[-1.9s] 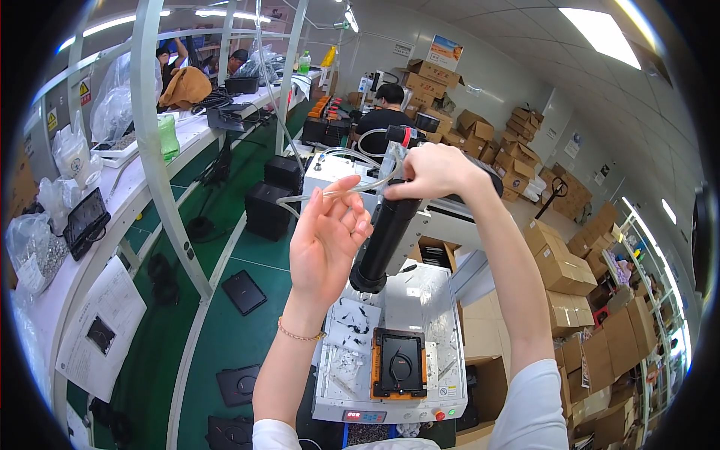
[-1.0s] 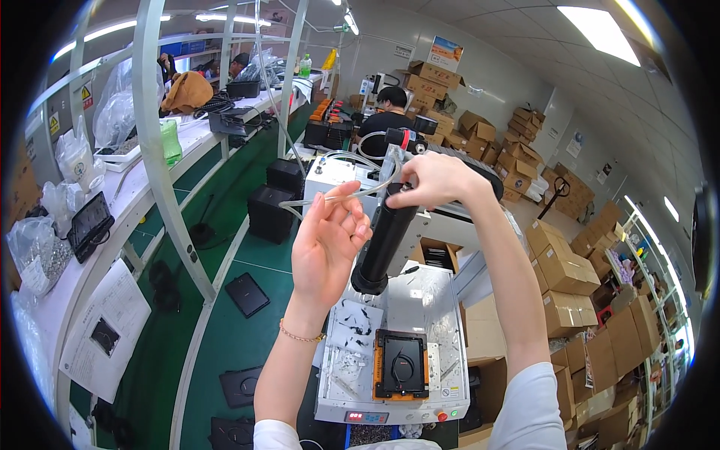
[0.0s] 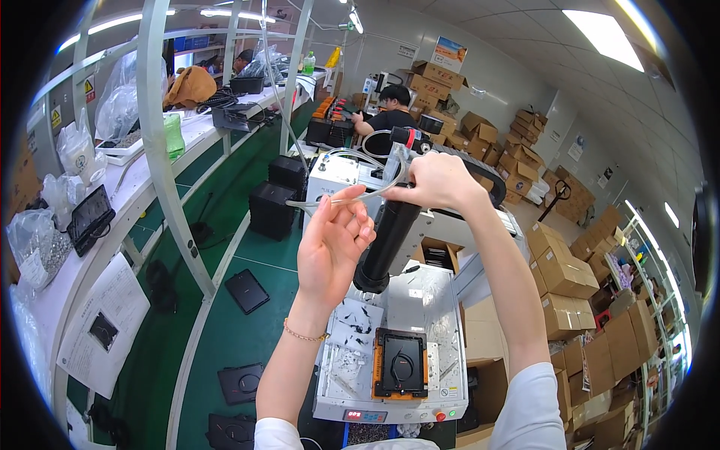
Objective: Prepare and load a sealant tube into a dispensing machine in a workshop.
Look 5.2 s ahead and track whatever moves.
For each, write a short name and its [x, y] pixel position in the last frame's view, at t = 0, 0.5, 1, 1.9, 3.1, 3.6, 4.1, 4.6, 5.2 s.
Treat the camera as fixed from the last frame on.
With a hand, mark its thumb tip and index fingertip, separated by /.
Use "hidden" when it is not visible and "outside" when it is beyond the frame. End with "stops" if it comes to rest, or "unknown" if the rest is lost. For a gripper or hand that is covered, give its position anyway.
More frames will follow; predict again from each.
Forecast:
black barrel cap: [406, 191] [407, 192] [406, 201] [417, 201] [417, 201] [415, 198] [407, 194] [410, 191] [411, 189]
clear air hose: [341, 201] [346, 204] [341, 241] [308, 237] hidden [376, 231] [363, 185] [365, 170] [371, 165]
round beige sealant plug: hidden hidden hidden hidden [450, 411] [381, 258] [328, 200] [329, 186] [337, 183]
left hand: [322, 196]/[362, 187] [336, 207]/[362, 191] [323, 248]/[326, 230] [321, 276]/[315, 254] [447, 416]/[449, 400] [364, 261]/[380, 234] [291, 196]/[329, 167] [290, 183]/[329, 157] [299, 180]/[335, 154]
right hand: [389, 202]/[424, 190] [391, 208]/[428, 196] [390, 214]/[404, 197] [487, 398]/[491, 397] [445, 426]/[450, 404] [400, 217]/[426, 203] [394, 211]/[401, 186] [402, 219]/[394, 185] [393, 211]/[388, 185]

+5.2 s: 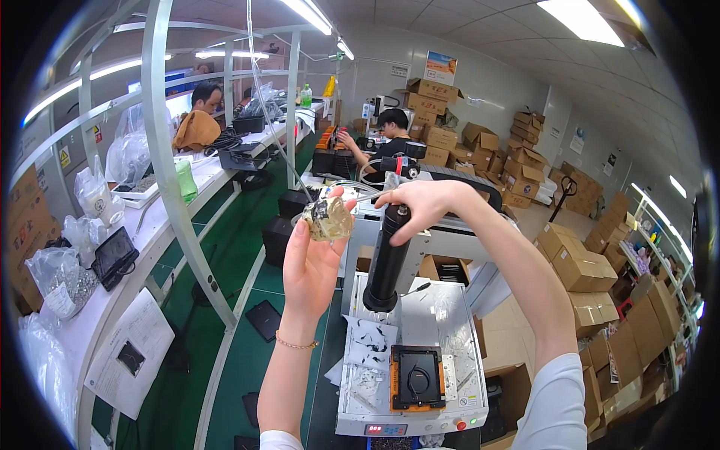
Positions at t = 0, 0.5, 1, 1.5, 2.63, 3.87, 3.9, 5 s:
black barrel cap: [398, 214] [392, 222] [399, 216] [396, 206] [420, 200] [445, 231] [444, 231] [399, 210]
clear air hose: [354, 199] [369, 230] [356, 209] [335, 199] [365, 267] [358, 266] [358, 266] [335, 193]
round beige sealant plug: [327, 218] [393, 262] [405, 258] [387, 221] [382, 214] [392, 222] [393, 222] hidden
left hand: [294, 220]/[323, 193] [376, 266]/[389, 243] [403, 271]/[400, 244] [387, 233]/[380, 209] [387, 224]/[380, 194] [388, 237]/[386, 218] [390, 242]/[387, 217] [324, 187]/[347, 178]
right hand: [385, 235]/[381, 211] [376, 232]/[395, 215] [395, 233]/[375, 206] [387, 234]/[385, 209] [416, 225]/[407, 190] [434, 249]/[434, 213] [433, 247]/[433, 212] [399, 228]/[381, 201]

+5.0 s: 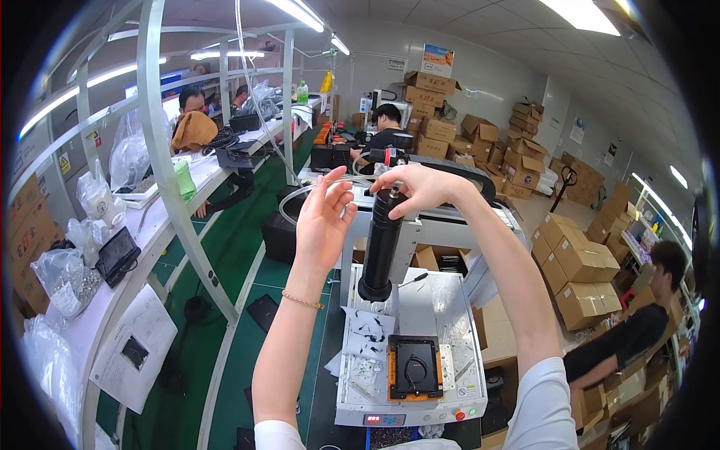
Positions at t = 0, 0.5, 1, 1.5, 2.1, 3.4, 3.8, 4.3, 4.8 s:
clear air hose: [327, 183] [325, 188] [322, 185] [321, 187] [322, 191] [326, 200] [324, 202] [324, 204] [333, 210]
left hand: [317, 178]/[340, 169] [323, 181]/[347, 173] [318, 179]/[342, 172] [323, 180]/[348, 173] [325, 184]/[350, 176] [326, 192]/[351, 184] [326, 195]/[351, 186] [328, 196]/[353, 188] [331, 202]/[354, 194]
right hand: [392, 217]/[375, 191] [386, 220]/[380, 194] [368, 206]/[405, 190] [371, 212]/[408, 198] [369, 205]/[406, 199] [375, 209]/[414, 200] [368, 211]/[406, 198] [368, 215]/[413, 203] [374, 221]/[413, 204]

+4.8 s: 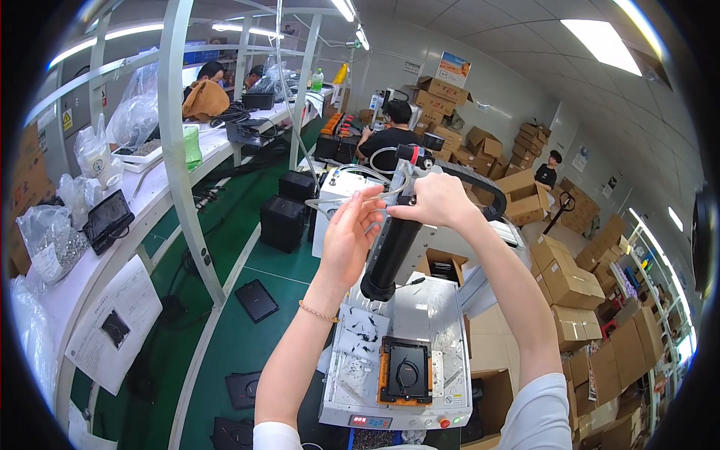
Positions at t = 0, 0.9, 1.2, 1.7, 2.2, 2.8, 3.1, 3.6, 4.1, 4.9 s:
clear air hose: [354, 200] [382, 254] [361, 257] [364, 266] [379, 258] [426, 257] [425, 245] [499, 181] [479, 173] [464, 198]
left hand: [354, 192]/[378, 186] [370, 262]/[372, 258] [336, 248]/[314, 250] [339, 269]/[336, 268] [364, 261]/[350, 264] [396, 253]/[377, 259] [410, 232]/[390, 235] [385, 216]/[371, 207] [342, 229]/[332, 229] [406, 240]/[383, 234]
right hand: [391, 218]/[429, 206] [381, 213]/[392, 199] [382, 212]/[391, 192] [381, 209]/[397, 193] [383, 205]/[398, 195] [385, 205]/[404, 198] [375, 306]/[370, 288] [435, 165]/[422, 175] [416, 165]/[409, 177] [441, 270]/[447, 256]

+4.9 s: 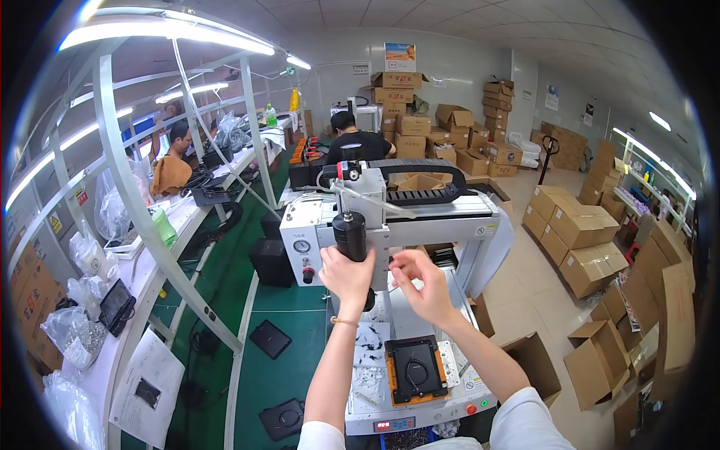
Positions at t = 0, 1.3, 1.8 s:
left hand: [368, 251]/[345, 251] [365, 225]/[312, 205] [334, 201]/[328, 198]
right hand: [397, 272]/[399, 256] [456, 430]/[458, 412] [454, 434]/[454, 415]

